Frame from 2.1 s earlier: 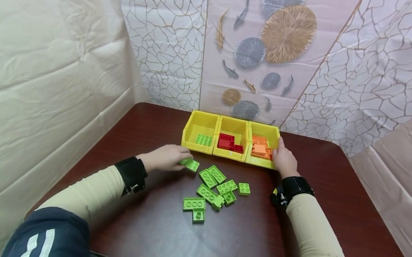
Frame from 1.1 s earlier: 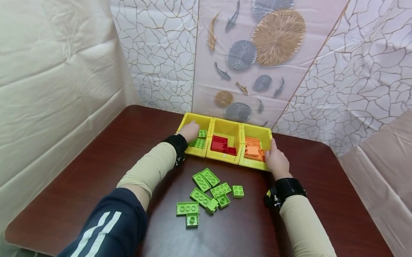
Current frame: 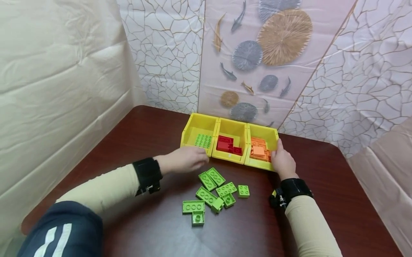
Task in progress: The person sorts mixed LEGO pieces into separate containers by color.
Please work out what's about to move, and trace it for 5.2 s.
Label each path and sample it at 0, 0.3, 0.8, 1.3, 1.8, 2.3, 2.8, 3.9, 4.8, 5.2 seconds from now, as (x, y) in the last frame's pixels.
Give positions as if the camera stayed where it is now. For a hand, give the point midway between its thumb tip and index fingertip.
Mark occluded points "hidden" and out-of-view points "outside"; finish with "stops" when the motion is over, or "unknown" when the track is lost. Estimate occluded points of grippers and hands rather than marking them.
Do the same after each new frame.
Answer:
long green LEGO brick: (193, 207) (193, 207) (193, 201) (196, 161) (206, 131) (207, 134) stops
long green LEGO brick: (207, 181) (207, 181) (207, 181) (207, 181) (207, 181) (207, 181) (207, 181) (202, 176) (201, 142) (204, 143)
left hand: (209, 162) (199, 197) (197, 196) (198, 158) (207, 131) (208, 132) (209, 133) (199, 176) (199, 142) (202, 143)

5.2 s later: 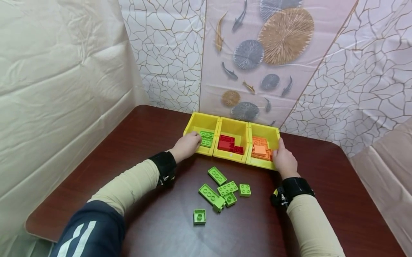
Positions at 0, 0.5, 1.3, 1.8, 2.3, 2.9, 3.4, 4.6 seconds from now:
long green LEGO brick: (218, 176) (218, 176) (217, 176) (201, 146) (206, 133) stops
long green LEGO brick: (209, 193) (209, 193) (209, 193) (209, 193) (209, 193) (209, 193) (209, 193) (198, 155)
left hand: (204, 143) (206, 145) (220, 173) (204, 146) (208, 134) (210, 137) (217, 151) (200, 155)

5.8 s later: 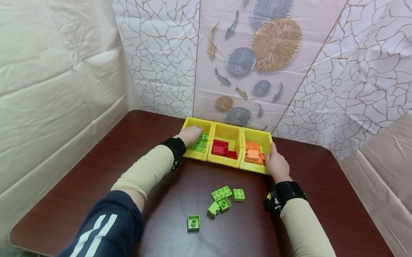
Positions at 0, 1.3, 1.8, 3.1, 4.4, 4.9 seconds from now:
long green LEGO brick: (221, 193) (224, 191) (226, 193) (199, 144) stops
small square green LEGO brick: (193, 223) (193, 223) (193, 223) (193, 223) (193, 221) (198, 188)
left hand: (204, 135) (224, 188) (229, 193) (200, 145) (198, 218) (203, 188)

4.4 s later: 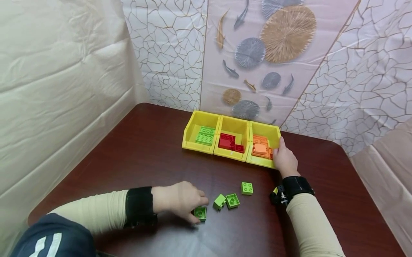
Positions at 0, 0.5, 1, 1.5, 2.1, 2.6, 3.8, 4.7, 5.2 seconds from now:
small square green LEGO brick: (200, 213) (205, 182) (208, 133) (211, 129) stops
small square green LEGO brick: (220, 202) (220, 202) (220, 202) (220, 202) (220, 202) (220, 202) (202, 136) (203, 131) (203, 130)
left hand: (205, 212) (210, 181) (214, 135) (215, 129) (216, 134) (227, 157) (212, 139) (206, 132) (213, 133)

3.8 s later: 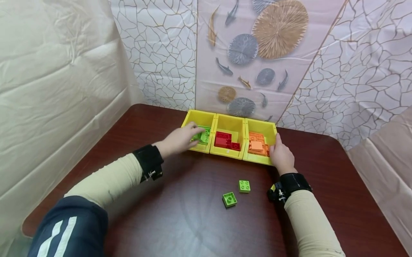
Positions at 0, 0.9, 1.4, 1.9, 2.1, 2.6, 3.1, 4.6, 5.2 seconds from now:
small square green LEGO brick: (230, 200) (230, 200) (230, 200) (230, 200) (231, 199) (218, 179) (204, 128) (208, 126) (208, 126)
left hand: (207, 138) (201, 131) (208, 132) (233, 189) (234, 199) (222, 179) (209, 130) (231, 137) (249, 187)

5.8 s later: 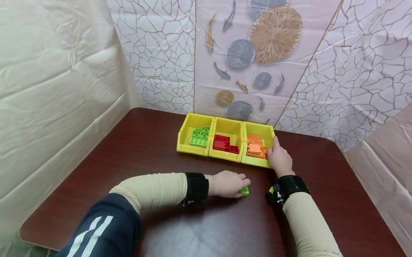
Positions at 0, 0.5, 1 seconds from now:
small square green LEGO brick: (244, 190) (218, 165) hidden
left hand: (247, 189) (222, 167) unknown

